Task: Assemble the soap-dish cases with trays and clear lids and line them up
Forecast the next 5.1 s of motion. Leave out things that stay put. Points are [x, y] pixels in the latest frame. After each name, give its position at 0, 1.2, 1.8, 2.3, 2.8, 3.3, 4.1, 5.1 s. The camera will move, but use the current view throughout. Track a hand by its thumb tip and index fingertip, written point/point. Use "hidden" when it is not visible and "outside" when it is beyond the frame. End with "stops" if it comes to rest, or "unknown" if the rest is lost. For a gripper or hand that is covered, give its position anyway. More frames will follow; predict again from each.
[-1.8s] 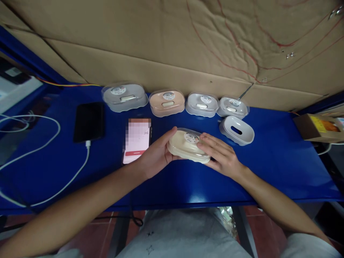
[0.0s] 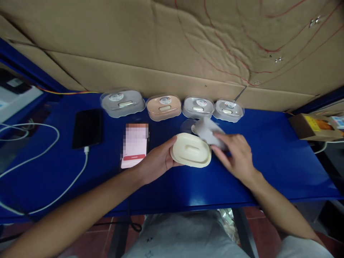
cream soap tray: [191, 150] [167, 125] hidden hidden hidden hidden hidden hidden
clear lid with sticker: [188, 127] [200, 134] [191, 141] [188, 143] [185, 140] [174, 129] [182, 122] [200, 108]
grey slotted soap case: [210, 133] [166, 126] [185, 146] [185, 147] [184, 144] [173, 133] [182, 126] [199, 112]
grey slotted soap case: [198, 109] [198, 109] [198, 109] [198, 109] [198, 109] [198, 109] [201, 152] [193, 149]
clear lid with sticker: [199, 105] [199, 105] [199, 105] [199, 105] [199, 105] [199, 105] [201, 150] [193, 146]
left hand: [179, 137]/[189, 139] [146, 112]/[155, 113] [172, 126]/[183, 133] [174, 129]/[185, 133] [174, 130]/[181, 132] [168, 126]/[159, 114] [178, 137]/[171, 114] [186, 167]/[187, 136]
right hand: [213, 148]/[212, 133] [197, 149]/[203, 133] [202, 165]/[203, 137] [197, 168]/[198, 142] [195, 162]/[192, 141] [203, 129]/[203, 110] [212, 176]/[205, 163] [203, 123]/[206, 107]

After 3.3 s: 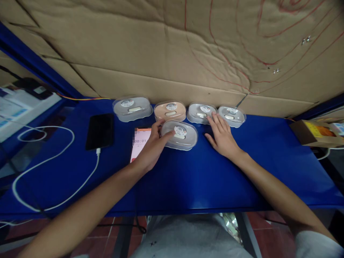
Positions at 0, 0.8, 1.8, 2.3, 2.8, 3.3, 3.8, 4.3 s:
clear lid with sticker: [180, 133] [188, 127] [204, 114] stops
grey slotted soap case: [179, 137] [188, 131] [203, 118] stops
grey slotted soap case: [202, 115] [205, 156] [197, 153] [194, 154] [197, 169] [194, 161] [200, 151] [201, 151]
clear lid with sticker: [202, 111] [206, 153] [198, 150] [196, 150] [207, 136] stops
cream soap tray: hidden hidden hidden hidden [196, 169] [191, 162] [196, 178] [194, 180]
left hand: [174, 131]/[166, 119] [183, 141]/[177, 120] [190, 170]/[191, 140] [193, 168]/[190, 137] [182, 185]/[194, 152] [190, 180]/[191, 144] [195, 180]/[192, 138] [187, 198]/[182, 173]
right hand: [206, 134]/[206, 116] [215, 180]/[209, 166] [207, 129]/[209, 113] [199, 170]/[191, 144] [205, 149]/[204, 130] [195, 182]/[190, 166] [204, 166]/[200, 159] [200, 167]/[197, 160]

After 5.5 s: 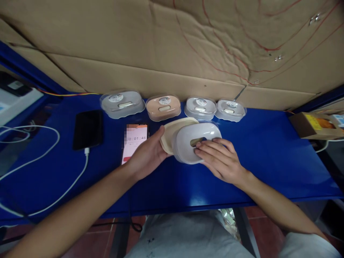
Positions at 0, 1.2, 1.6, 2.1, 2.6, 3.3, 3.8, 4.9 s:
grey slotted soap case: [196, 143] [174, 139] [181, 147] [183, 144] [182, 143] [187, 145] [199, 132] [176, 119]
clear lid with sticker: [211, 125] [202, 129] [205, 127] [185, 141] [183, 140] [188, 138] [202, 126] [176, 115]
cream soap tray: [173, 136] [174, 138] [181, 146] hidden hidden hidden hidden hidden
peach slotted soap case: [163, 108] [163, 108] [163, 108] [163, 108] [163, 108] [163, 108] [163, 108] [197, 178]
clear lid with sticker: [163, 104] [163, 104] [163, 104] [163, 104] [163, 104] [163, 104] [163, 104] [197, 175]
left hand: [167, 125]/[180, 127] [160, 123]/[168, 125] [169, 129]/[176, 136] [170, 129]/[184, 134] [169, 128]/[184, 132] [167, 130]/[174, 132] [171, 131]/[172, 127] [190, 193]/[202, 180]
right hand: [202, 161]/[195, 152] [203, 141]/[203, 123] [210, 137]/[208, 121] [194, 160]/[194, 137] [194, 159]/[193, 138] [200, 157]/[205, 134] [209, 145]/[215, 123] [192, 126]/[179, 114]

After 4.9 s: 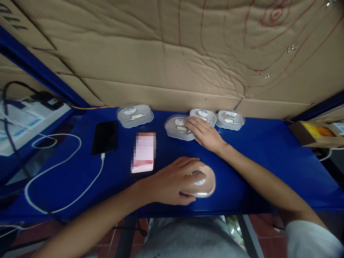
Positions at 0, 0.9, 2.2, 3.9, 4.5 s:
grey slotted soap case: [180, 128] [173, 121] stops
clear lid with sticker: [180, 125] [173, 117] stops
peach slotted soap case: [199, 182] [195, 166] [195, 170] [200, 155] [190, 170]
clear lid with sticker: [199, 179] [195, 163] [208, 137] stops
cream soap tray: hidden hidden [194, 168] hidden [176, 138]
left hand: [193, 197]/[203, 184] [195, 185]/[199, 150] [186, 184]/[198, 155] unknown
right hand: [194, 134]/[183, 124] [198, 185]/[191, 159] [198, 191]/[191, 165] [203, 173]/[201, 162] [203, 187]/[193, 184]

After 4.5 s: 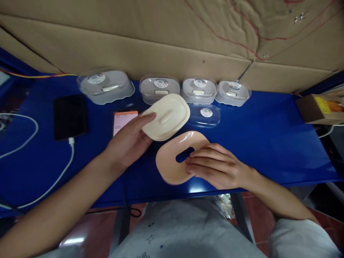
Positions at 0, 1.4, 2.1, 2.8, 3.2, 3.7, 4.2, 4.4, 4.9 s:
peach slotted soap case: [182, 156] [169, 122] [179, 135] [177, 135] [176, 136] [174, 135] [173, 136] [175, 136] [176, 129]
clear lid with sticker: [204, 115] [205, 117] [193, 118] [180, 131] [178, 131] [176, 131] [175, 132] [176, 133] [178, 126]
cream soap tray: [164, 117] [170, 122] [180, 134] hidden hidden hidden hidden hidden hidden
grey slotted soap case: [233, 94] [233, 94] [233, 94] [233, 94] [233, 94] [233, 94] [233, 94] [233, 94] [224, 110]
clear lid with sticker: [234, 90] [234, 90] [234, 90] [234, 90] [234, 90] [234, 90] [234, 90] [234, 90] [225, 105]
left hand: [160, 114]/[166, 110] [150, 107]/[163, 106] [163, 117]/[174, 122] [171, 122]/[187, 122] [168, 120]/[187, 121] [161, 113]/[184, 121] [169, 119]/[183, 120] [170, 120]/[185, 122] [162, 114]/[172, 114]
right hand: [198, 173]/[186, 172] [203, 131]/[205, 110] [208, 131]/[203, 120] [195, 148]/[188, 136] [193, 150]/[186, 136] [196, 147]/[186, 136] [195, 151]/[183, 143] [205, 136]/[197, 120] [222, 114]/[222, 107]

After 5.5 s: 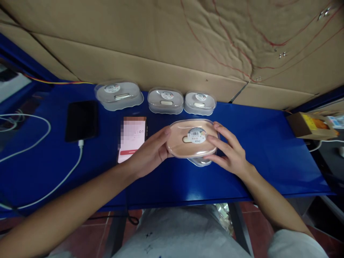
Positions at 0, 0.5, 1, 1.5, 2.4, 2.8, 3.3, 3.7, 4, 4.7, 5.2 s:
peach slotted soap case: [192, 140] [228, 106] [229, 107] stops
clear lid with sticker: [193, 137] [231, 101] [232, 103] [232, 106] stops
grey slotted soap case: [200, 161] [200, 161] [200, 161] [191, 151] [189, 150] [199, 143] [199, 144] [203, 141] [205, 138] [183, 137] [179, 135]
clear lid with sticker: [211, 131] [197, 145] [197, 145] [192, 148] [210, 124] [210, 124] [210, 124] [210, 124] [210, 124] [210, 124] [211, 128]
cream soap tray: hidden hidden hidden hidden [189, 149] [187, 157] [186, 179] [167, 117] [175, 132] [182, 136] [178, 134]
left hand: [172, 127]/[186, 127] [174, 131]/[182, 121] [179, 138]/[182, 130] [186, 164]/[189, 129] [190, 166]/[188, 128] [188, 171]/[185, 130] [172, 195]/[188, 157] [162, 123]/[161, 103] [167, 121]/[177, 120] [172, 130]/[177, 128] [168, 125]/[174, 125]
right hand: [204, 157]/[208, 138] [237, 118]/[244, 103] unknown

